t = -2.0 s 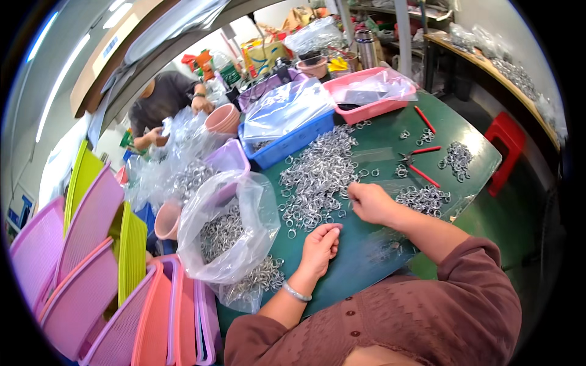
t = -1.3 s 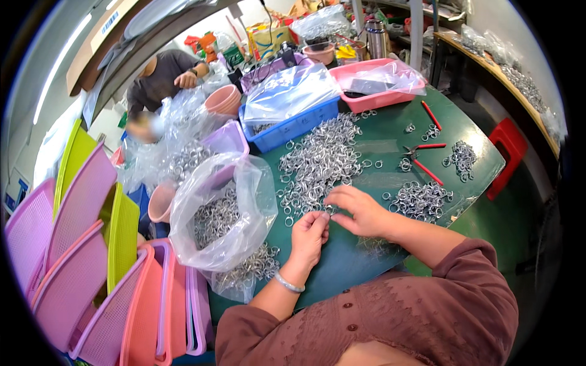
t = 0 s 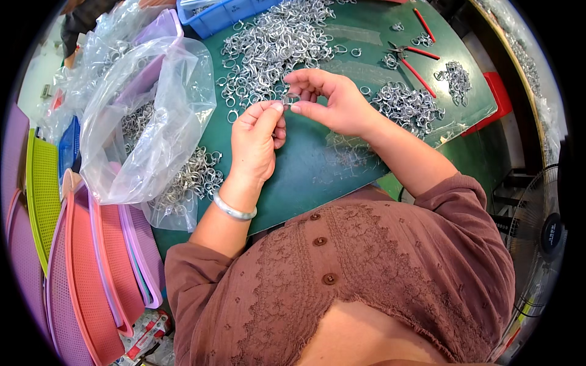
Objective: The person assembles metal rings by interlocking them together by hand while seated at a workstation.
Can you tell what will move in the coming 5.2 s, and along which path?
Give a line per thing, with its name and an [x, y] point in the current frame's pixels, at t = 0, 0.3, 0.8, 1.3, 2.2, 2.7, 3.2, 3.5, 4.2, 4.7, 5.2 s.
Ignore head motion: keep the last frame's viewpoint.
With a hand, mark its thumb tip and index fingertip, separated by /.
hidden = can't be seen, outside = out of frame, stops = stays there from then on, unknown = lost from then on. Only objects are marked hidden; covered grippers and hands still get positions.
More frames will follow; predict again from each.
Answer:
bunch of silver metal rings: hidden [275, 135] [274, 132] [274, 130] hidden hidden [277, 134] [268, 129] stops
silver metal ring: hidden hidden [305, 93] [304, 93] [291, 105] [289, 104] [283, 104] [273, 110] hidden hidden hidden
left hand: [279, 105]/[282, 107] [277, 103]/[284, 105] [275, 105]/[287, 104] [273, 104]/[284, 105] [289, 110]/[292, 112] [282, 107]/[288, 110] [278, 106]/[291, 102] [265, 105]/[282, 99] [257, 104]/[279, 95] [261, 106]/[280, 98] [262, 107]/[282, 100]
right hand: [297, 109]/[288, 82] [299, 108]/[288, 83] [319, 86]/[311, 77] [309, 96]/[308, 91] [298, 112]/[285, 102] [298, 112]/[291, 99] [307, 94]/[299, 81] [309, 91]/[300, 86] [307, 101]/[309, 97] [305, 101]/[309, 99] [304, 104]/[305, 102]

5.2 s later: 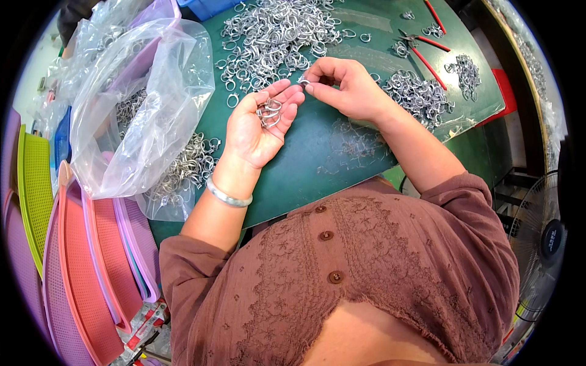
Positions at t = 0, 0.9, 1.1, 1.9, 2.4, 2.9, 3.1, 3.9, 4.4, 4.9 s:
bunch of silver metal rings: [269, 113] [281, 120] [282, 120] [280, 120] [280, 120] [277, 114] [276, 113] [285, 124] [287, 125] hidden
silver metal ring: [303, 82] [297, 89] [301, 86] [317, 74] [314, 82] [313, 79] [313, 77] [311, 72] [304, 86] [300, 89]
left hand: [265, 91]/[286, 84] [275, 95]/[297, 92] [278, 93]/[301, 91] [278, 91]/[294, 91] [279, 90]/[292, 85] [294, 96]/[297, 87] [297, 98]/[297, 87] [289, 99]/[293, 89] [293, 94]/[297, 92] [288, 94]/[291, 93]
right hand: [311, 88]/[311, 86] [299, 113]/[286, 104] [300, 108]/[290, 100] [316, 82]/[302, 73] [313, 90]/[305, 84] [311, 85]/[311, 83] [310, 86]/[309, 81] [315, 82]/[298, 57] [310, 93]/[296, 45] [306, 98]/[291, 59]

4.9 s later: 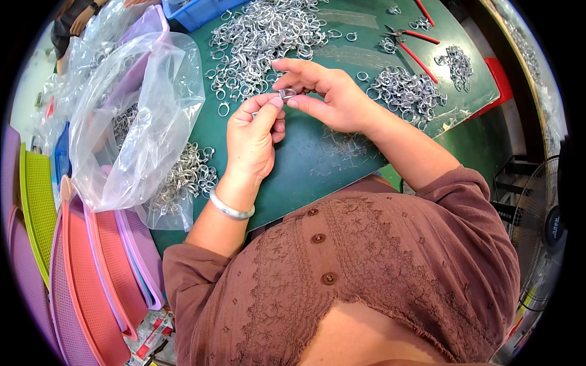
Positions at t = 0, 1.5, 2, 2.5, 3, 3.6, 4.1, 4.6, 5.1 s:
silver metal ring: hidden hidden [274, 81] [272, 91] [276, 96] [270, 95] hidden hidden hidden
left hand: [276, 100]/[279, 99] [249, 96]/[269, 86] [257, 95]/[263, 95] [269, 98]/[271, 99] [264, 95]/[273, 99] [265, 97]/[276, 91] [255, 94]/[275, 89] [270, 101]/[276, 98] [268, 100]/[276, 99]
right hand: [294, 102]/[276, 65] [299, 81]/[286, 69] [281, 80]/[277, 76] [280, 93]/[275, 86] [283, 102]/[273, 83] [291, 82]/[281, 68] [293, 72]/[283, 63] [288, 75]/[283, 74] [290, 80]/[285, 78]

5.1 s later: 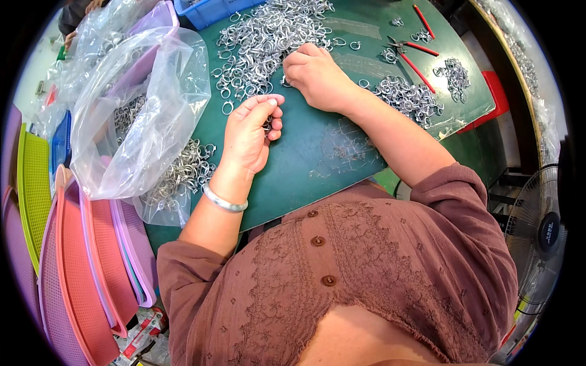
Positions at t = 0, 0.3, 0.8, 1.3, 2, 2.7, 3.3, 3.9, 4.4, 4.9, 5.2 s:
silver metal ring: [285, 82] [285, 85] [283, 96] [274, 95] [270, 98] hidden hidden hidden hidden hidden hidden
silver metal ring: hidden hidden hidden hidden hidden hidden hidden [296, 67] [305, 57] [294, 65] [291, 72]
right hand: [295, 84]/[290, 81] [297, 90]/[296, 90] [296, 99]/[293, 96] [300, 80]/[290, 73] [314, 64]/[305, 59] [305, 70]/[304, 66] [305, 69]/[302, 66] [304, 70]/[301, 67] [307, 57]/[306, 54] [305, 70]/[295, 61] [297, 73]/[291, 69]

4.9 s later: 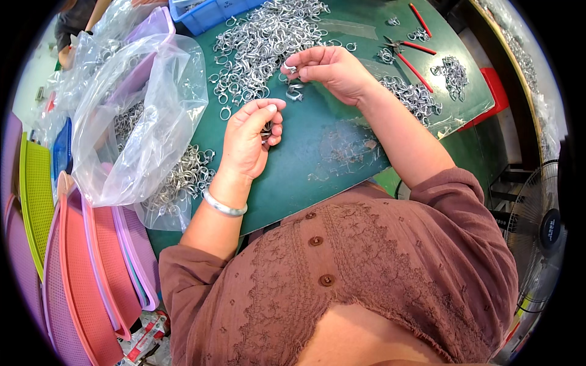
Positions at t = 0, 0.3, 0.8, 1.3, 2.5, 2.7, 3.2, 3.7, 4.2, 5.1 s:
silver metal ring: [289, 69] [286, 76] [274, 91] [264, 90] hidden hidden hidden hidden hidden hidden
silver metal ring: hidden hidden hidden hidden hidden hidden [283, 107] [279, 98] [276, 100] [268, 101]
silver metal ring: [294, 95] [294, 95] [294, 95] [294, 95] [291, 100] [291, 117] stops
left hand: [271, 107]/[280, 105] [271, 106]/[278, 102] [271, 99]/[271, 99] [263, 98]/[269, 94] [264, 104]/[272, 97] [283, 108]/[286, 108] [257, 99]/[265, 103] [258, 100]/[266, 104] [271, 103]/[273, 105] [261, 102]/[271, 92]
right hand: [300, 73]/[290, 65] [292, 77]/[286, 73] [282, 95]/[277, 91] [289, 86]/[281, 76] [304, 100]/[300, 94] [298, 97]/[296, 93] [298, 100]/[286, 90] [289, 99]/[288, 94] [288, 103]/[286, 94] [303, 112]/[293, 101]

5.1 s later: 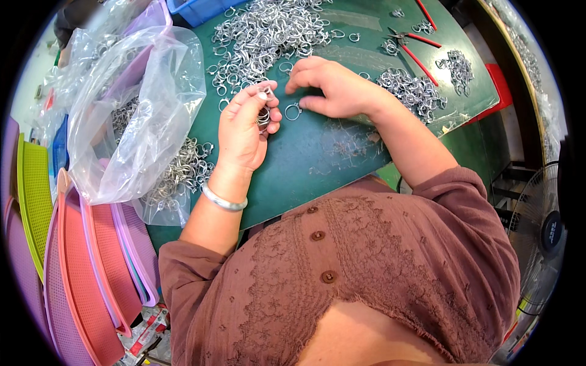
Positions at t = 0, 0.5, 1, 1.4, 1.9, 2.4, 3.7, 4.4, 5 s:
silver metal ring: [292, 112] [287, 93] [283, 92] [286, 90] [278, 86] [263, 96] hidden hidden hidden
silver metal ring: [286, 67] [286, 67] [286, 67] [286, 67] [286, 67] [286, 67] [282, 84] [282, 89] [273, 91]
left hand: [261, 93]/[272, 83] [282, 99]/[287, 99] [274, 95]/[280, 96] [274, 95]/[282, 95] [270, 93]/[280, 90] [261, 93]/[281, 86] [273, 91]/[279, 92] [269, 92]/[278, 91] [267, 93]/[281, 87]
right hand: [305, 103]/[295, 92] [300, 100]/[296, 88] [291, 100]/[282, 81] [292, 102]/[282, 81] [297, 90]/[286, 69] [304, 67]/[296, 59] [290, 88]/[289, 85] [290, 96]/[281, 78] [314, 62]/[304, 54]

